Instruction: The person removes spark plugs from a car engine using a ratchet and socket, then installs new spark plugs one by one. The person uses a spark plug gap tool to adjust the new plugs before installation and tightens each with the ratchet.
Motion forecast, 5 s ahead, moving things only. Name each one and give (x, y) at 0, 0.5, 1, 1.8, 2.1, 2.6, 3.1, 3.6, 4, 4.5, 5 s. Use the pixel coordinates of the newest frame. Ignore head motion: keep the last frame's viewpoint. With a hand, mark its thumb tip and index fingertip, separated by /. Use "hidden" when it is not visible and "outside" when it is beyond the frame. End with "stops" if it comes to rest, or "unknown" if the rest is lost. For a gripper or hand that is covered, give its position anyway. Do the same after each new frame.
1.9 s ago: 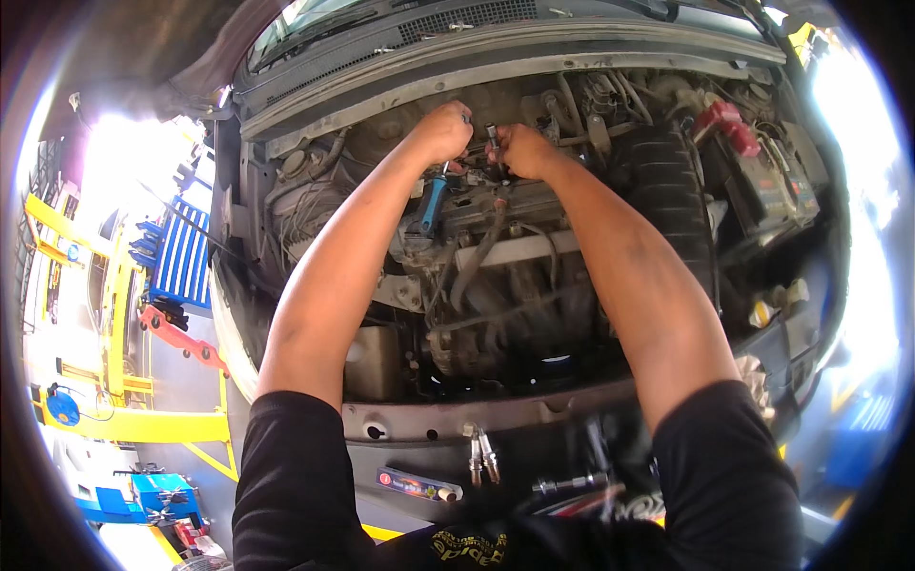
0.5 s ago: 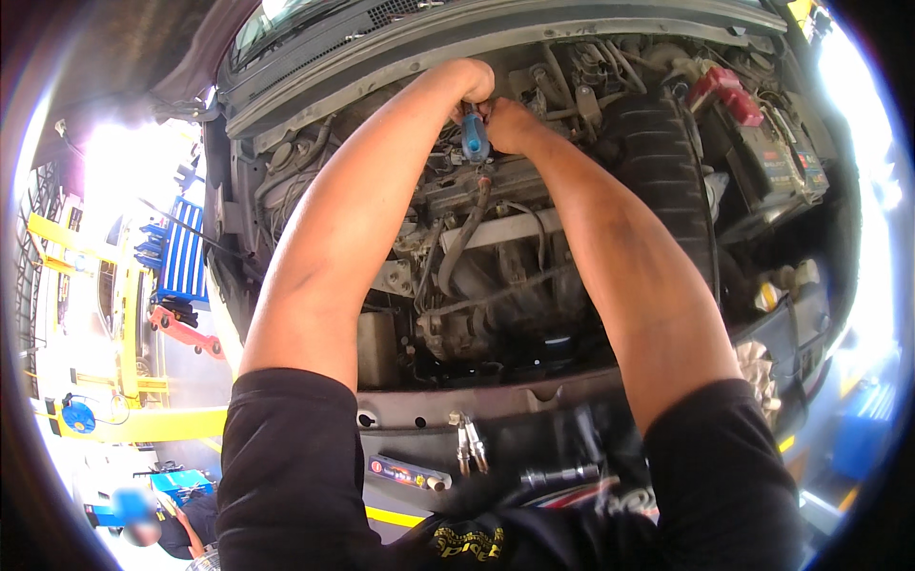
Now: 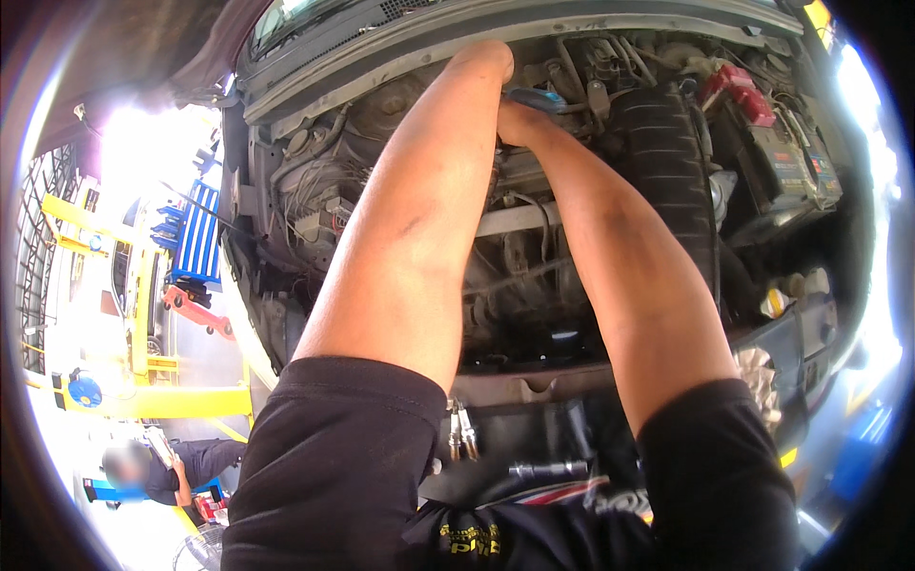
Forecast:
ratchet with blue handle: (526, 97) (575, 112) hidden hidden (586, 82) (547, 99) (502, 84) (498, 91) (493, 92) (525, 88) (508, 83)
left hand: (487, 74)/(485, 78) (507, 84)/(508, 81) (545, 78)/(525, 73) (534, 78)/(529, 72) (521, 77)/(521, 79) (521, 86)/(523, 82) (504, 72)/(531, 96) (519, 107)/(521, 104) (513, 111)/(516, 107) (523, 115)/(519, 109) (504, 117)/(502, 110)
right hand: (475, 121)/(470, 98) (465, 113)/(458, 100) (511, 89)/(505, 84) (506, 97)/(501, 94) (495, 107)/(494, 102) (505, 71)/(504, 72) (521, 79)/(495, 75) (533, 79)/(493, 77) (520, 84)/(490, 82) (532, 84)/(543, 73) (508, 85)/(509, 70)

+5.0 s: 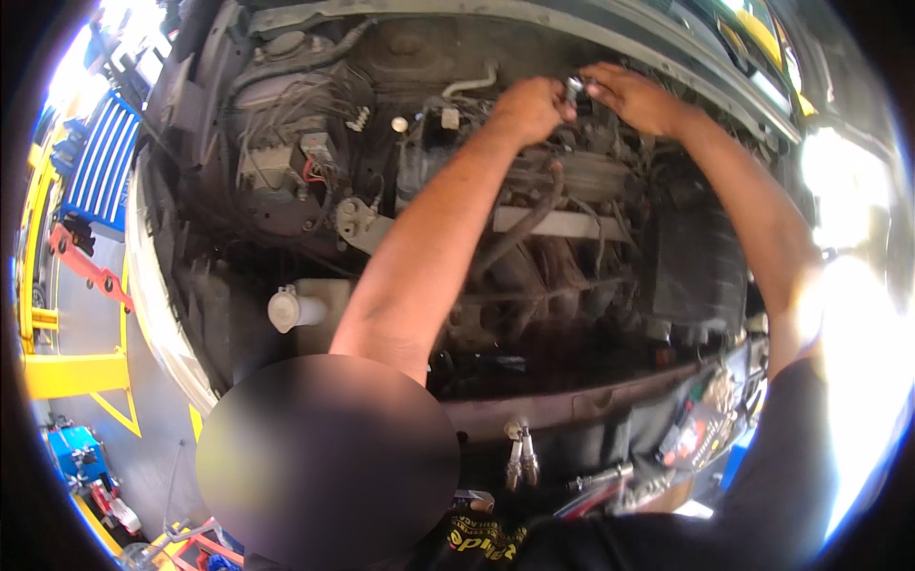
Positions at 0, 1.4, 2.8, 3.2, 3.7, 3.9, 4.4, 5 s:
ratchet with blue handle: (586, 86) (593, 88) (590, 90) (629, 93) (643, 124) (592, 96) (576, 85) (575, 87)
long extension with spark plug socket: (570, 103) (574, 108) (565, 117) (557, 117) (555, 120) (557, 122) (560, 120) (566, 120)
left hand: (573, 116)/(566, 107) (574, 115)/(568, 110) (564, 115)/(564, 112) (559, 118)/(564, 111) (555, 116)/(553, 112) (562, 117)/(564, 113) (562, 120)/(564, 118) (570, 117)/(567, 116)
right hand: (592, 89)/(587, 73) (594, 99)/(585, 72) (578, 96)/(573, 81) (572, 95)/(574, 90) (561, 98)/(578, 93) (584, 107)/(579, 78) (595, 94)/(574, 77) (569, 89)/(569, 77)

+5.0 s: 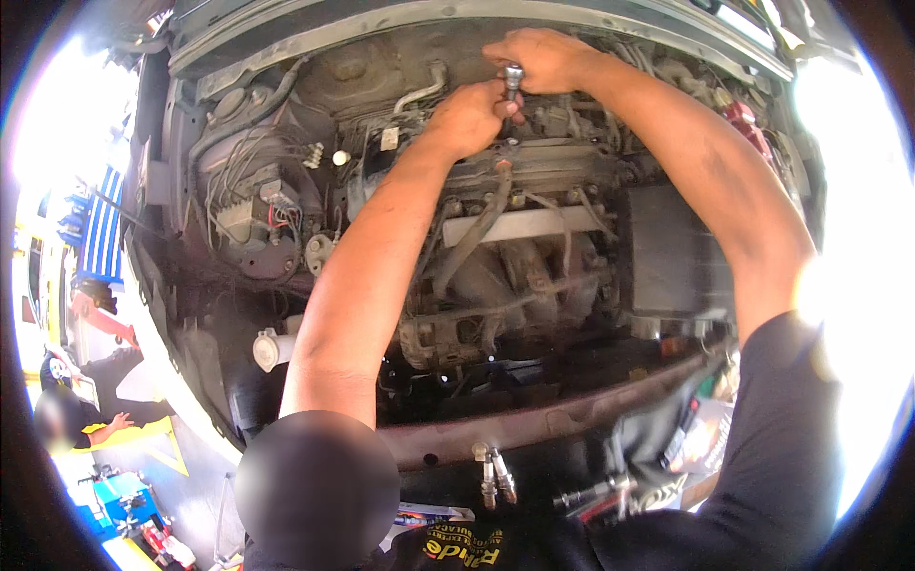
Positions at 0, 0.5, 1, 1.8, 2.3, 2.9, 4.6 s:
long extension with spark plug socket: (510, 106) (509, 105) (507, 104) (508, 100) (507, 101) (505, 101) (591, 274)
left hand: (512, 102)/(512, 101) (504, 104)/(506, 104) (506, 103)/(505, 106) (505, 102)/(506, 102) (504, 104)/(503, 102) (504, 103)/(506, 102) (846, 170)/(760, 117)
right hand: (508, 71)/(505, 58) (491, 59)/(506, 55) (510, 66)/(513, 53) (520, 74)/(520, 52) (515, 69)/(515, 58) (512, 70)/(519, 62) (871, 200)/(847, 112)

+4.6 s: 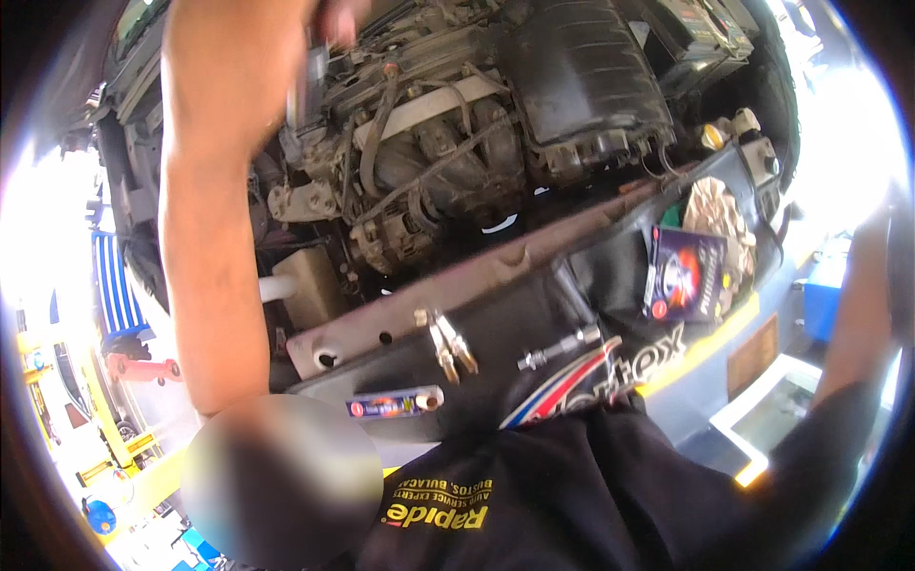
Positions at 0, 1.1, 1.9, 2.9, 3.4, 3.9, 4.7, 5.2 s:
ratchet with blue handle: hidden (722, 351) (649, 318) (646, 330) stops
long extension with spark plug socket: (310, 79) (591, 370) (610, 336) stops
black ignition coil: hidden hidden hidden hidden (400, 5) (382, 50) stops
left hand: outside (605, 370)/(601, 335) (372, 354)/(371, 320) (384, 35)/(382, 23) (403, 43)/(392, 28) outside outside outside

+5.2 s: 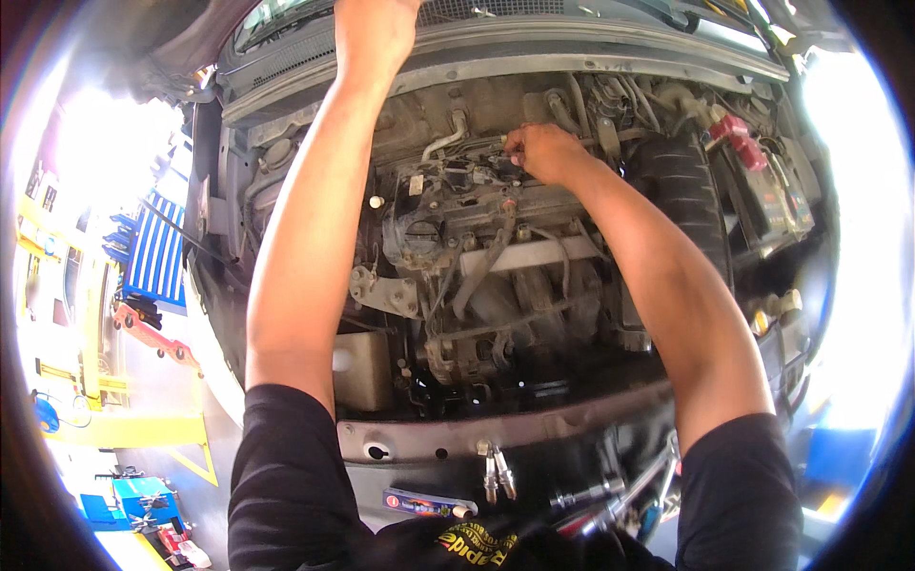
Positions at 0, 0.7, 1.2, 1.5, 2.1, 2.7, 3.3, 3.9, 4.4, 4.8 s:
left hand: outside (483, 149)/(485, 143) (491, 156)/(492, 148) (490, 158)/(490, 149) (488, 155)/(492, 146) (496, 155)/(492, 147) (494, 153)/(488, 145) (485, 154)/(486, 141) (547, 345)/(554, 308) (502, 519)/(511, 497)
right hand: (514, 157)/(510, 148) (513, 161)/(510, 154) (513, 160)/(509, 150) (514, 159)/(510, 150) (512, 161)/(507, 148) (511, 163)/(511, 149) (508, 163)/(508, 147) (580, 157)/(574, 129) (694, 510)/(698, 494) (610, 492)/(620, 477)

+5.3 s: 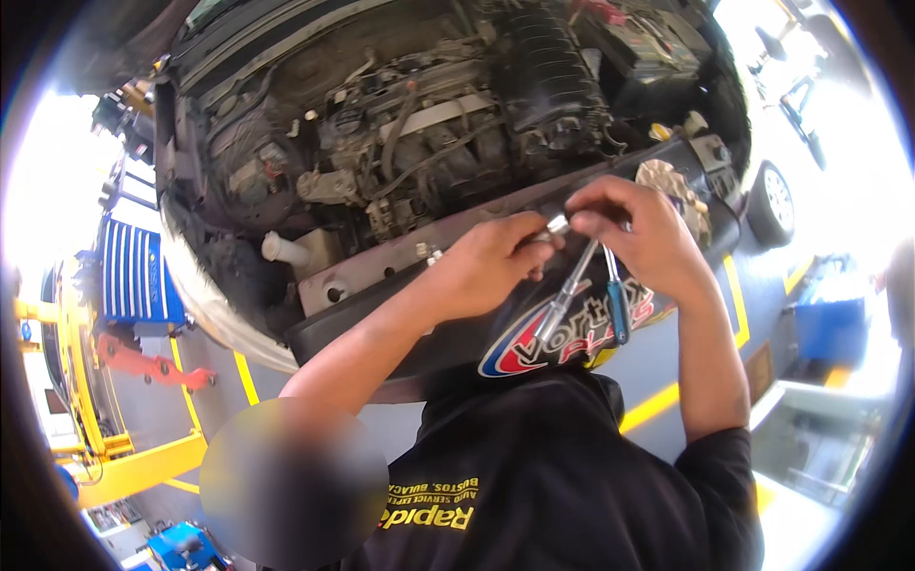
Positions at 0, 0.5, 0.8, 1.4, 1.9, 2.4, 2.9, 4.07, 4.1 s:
ratchet with blue handle: (613, 283) (616, 240) (630, 248) (546, 188) outside (425, 10) (449, 31) (426, 16) (426, 14)
short extension with small socket: (548, 230) (529, 212) (552, 237) (497, 200) (433, 17) (435, 33) hidden (443, 32) (444, 32)
left hand: (544, 251)/(544, 247) (532, 232)/(526, 235) (538, 258)/(554, 241) (491, 222)/(500, 211) (440, 24)/(436, 25) (441, 29)/(436, 28) (441, 27)/(435, 25) (459, 33)/(452, 29) (460, 33)/(453, 29)
right hand: (581, 222)/(586, 199) (611, 262)/(623, 224) (628, 254)/(619, 262) (561, 180)/(550, 163) (448, 4)/outside (446, 19)/(435, 2) (446, 23)/(442, 9) (455, 22)/(457, 20) (455, 22)/(458, 19)

